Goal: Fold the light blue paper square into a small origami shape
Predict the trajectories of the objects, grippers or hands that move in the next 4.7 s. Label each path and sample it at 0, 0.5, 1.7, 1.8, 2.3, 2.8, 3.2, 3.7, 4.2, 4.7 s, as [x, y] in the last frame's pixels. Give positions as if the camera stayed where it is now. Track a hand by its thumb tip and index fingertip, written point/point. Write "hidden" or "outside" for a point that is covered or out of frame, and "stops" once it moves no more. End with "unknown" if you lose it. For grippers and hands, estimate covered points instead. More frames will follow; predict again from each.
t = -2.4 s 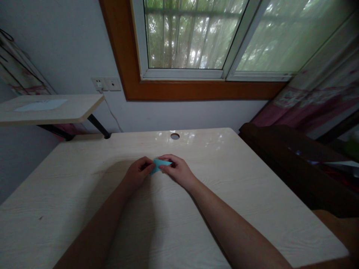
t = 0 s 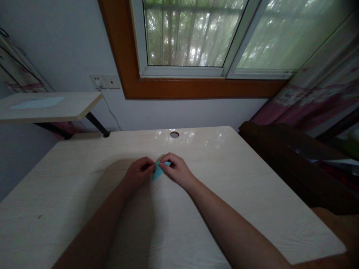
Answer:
right hand: [161, 164]/[162, 165] [161, 165]/[162, 166] [159, 167]/[161, 167] [160, 167]/[161, 167] [160, 166]/[161, 167] [161, 165]/[160, 165] [161, 165]/[159, 161] [161, 164]/[159, 161] [160, 165]/[161, 154] [160, 166]/[161, 156]

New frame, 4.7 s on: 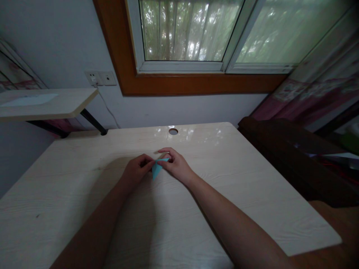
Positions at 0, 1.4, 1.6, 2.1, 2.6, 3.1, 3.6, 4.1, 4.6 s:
light blue folded paper: [157, 168] [158, 164] [158, 165] [157, 164] [159, 168] [159, 171] [155, 165] [148, 156] [150, 158]
left hand: [155, 162]/[153, 165] [154, 161]/[152, 165] [154, 162]/[154, 166] [153, 160]/[153, 165] [155, 164]/[154, 167] [154, 162]/[154, 163] [148, 158]/[148, 159] [136, 151]/[137, 152] [140, 153]/[142, 154]
right hand: [159, 163]/[159, 153] [165, 156]/[165, 145] [164, 156]/[165, 145] [161, 157]/[161, 161] [159, 160]/[160, 164] [158, 162]/[157, 164] [159, 162]/[158, 163] [164, 155]/[164, 157] [160, 158]/[159, 159]

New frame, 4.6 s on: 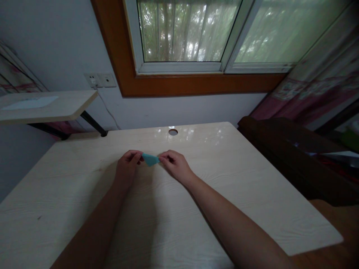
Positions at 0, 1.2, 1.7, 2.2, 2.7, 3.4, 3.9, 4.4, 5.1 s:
left hand: [141, 154]/[142, 156] [149, 158]/[147, 163] [149, 159]/[149, 165] [151, 160]/[150, 167] [151, 160]/[151, 167] [150, 160]/[149, 165] [150, 161]/[151, 166] [150, 162]/[153, 166] [153, 165]/[153, 167]
right hand: [160, 159]/[159, 160] [167, 152]/[166, 153] [160, 161]/[157, 157] [157, 166]/[156, 159] [157, 167]/[155, 158] [155, 169]/[154, 158] [157, 166]/[156, 158] [157, 165]/[155, 158] [159, 161]/[157, 160]

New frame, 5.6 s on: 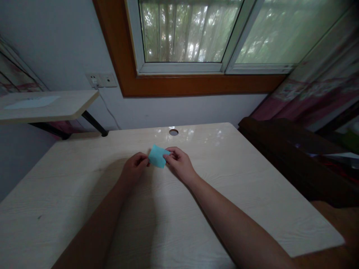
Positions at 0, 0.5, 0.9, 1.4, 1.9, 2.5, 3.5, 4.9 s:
light blue folded paper: [158, 156] [154, 162] [151, 165] [153, 159] [156, 154] [158, 154] [160, 158] [157, 163]
left hand: [148, 160]/[148, 162] [151, 161]/[150, 153] [150, 160]/[148, 150] [147, 156]/[147, 148] [142, 153]/[145, 148] [152, 161]/[152, 162] [153, 163]/[153, 166] [150, 161]/[153, 158]
right hand: [165, 156]/[164, 153] [161, 163]/[158, 157] [164, 165]/[155, 163] [166, 162]/[156, 159] [168, 158]/[161, 154] [166, 159]/[160, 155] [163, 161]/[164, 145] [164, 162]/[164, 165]

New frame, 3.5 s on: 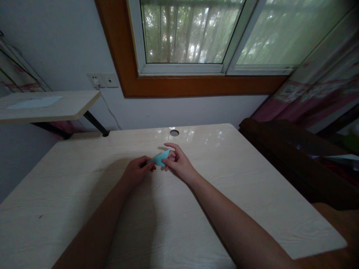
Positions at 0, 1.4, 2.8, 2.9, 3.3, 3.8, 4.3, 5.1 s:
light blue folded paper: [160, 158] [158, 163] [159, 165] [159, 165] [159, 164] [158, 163] [160, 168] [160, 169]
left hand: [154, 163]/[154, 166] [151, 161]/[154, 158] [151, 161]/[154, 159] [152, 161]/[154, 159] [152, 160]/[153, 159] [152, 159]/[152, 161] [155, 162]/[154, 165] [156, 164]/[154, 166]
right hand: [164, 161]/[165, 146] [165, 162]/[165, 166] [161, 164]/[158, 166] [161, 164]/[158, 166] [161, 163]/[158, 165] [161, 163]/[159, 165] [158, 166]/[157, 168] [160, 164]/[157, 168]

